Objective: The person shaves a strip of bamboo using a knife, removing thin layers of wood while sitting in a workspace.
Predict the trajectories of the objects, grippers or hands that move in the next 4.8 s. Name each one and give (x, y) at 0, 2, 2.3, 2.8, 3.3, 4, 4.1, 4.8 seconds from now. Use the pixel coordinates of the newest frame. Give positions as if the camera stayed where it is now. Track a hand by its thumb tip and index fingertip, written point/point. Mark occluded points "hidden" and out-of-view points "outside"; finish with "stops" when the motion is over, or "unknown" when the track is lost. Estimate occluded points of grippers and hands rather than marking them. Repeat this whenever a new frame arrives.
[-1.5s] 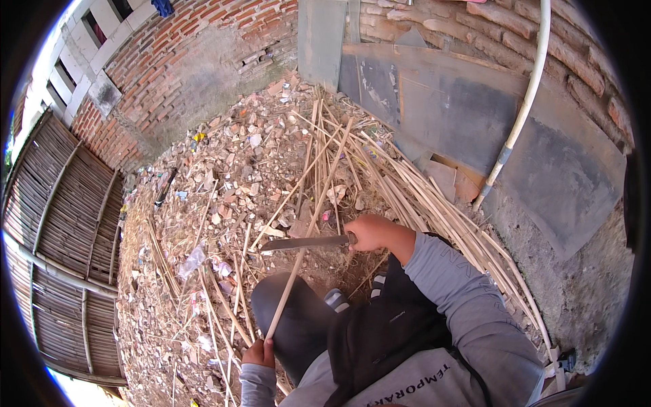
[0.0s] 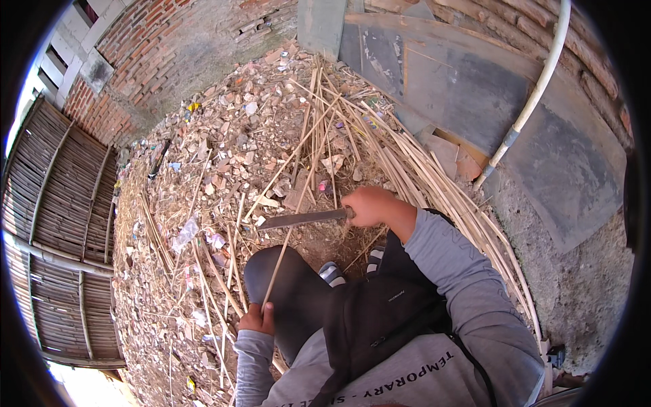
long dark knife: (307, 218) (301, 226) (301, 215) (303, 211) (304, 209) (302, 219) (303, 211) (307, 202)

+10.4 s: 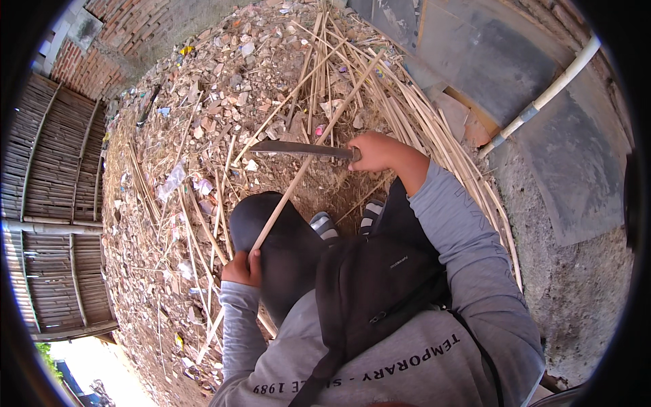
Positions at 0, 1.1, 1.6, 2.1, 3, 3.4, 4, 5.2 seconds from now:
long dark knife: (306, 149) (306, 148) (306, 148) (303, 141) (312, 129) (309, 138) (309, 141) (307, 149)
right hand: (352, 170)/(355, 156) (353, 170)/(355, 156) (353, 170)/(354, 155) (353, 161)/(354, 152) (354, 156)/(355, 145) (352, 161)/(354, 150) (353, 163)/(355, 152) (352, 167)/(351, 153)

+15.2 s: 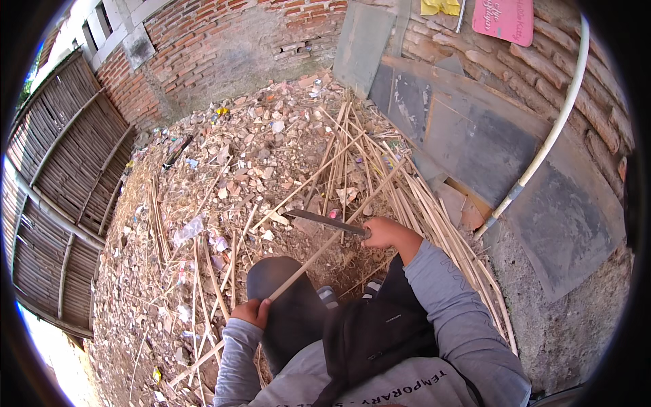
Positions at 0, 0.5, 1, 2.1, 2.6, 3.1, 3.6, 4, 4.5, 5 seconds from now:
long dark knife: (330, 222) (328, 221) (329, 221) (328, 221) (329, 221) (329, 221) (328, 221) (323, 229) (320, 236) (324, 229)

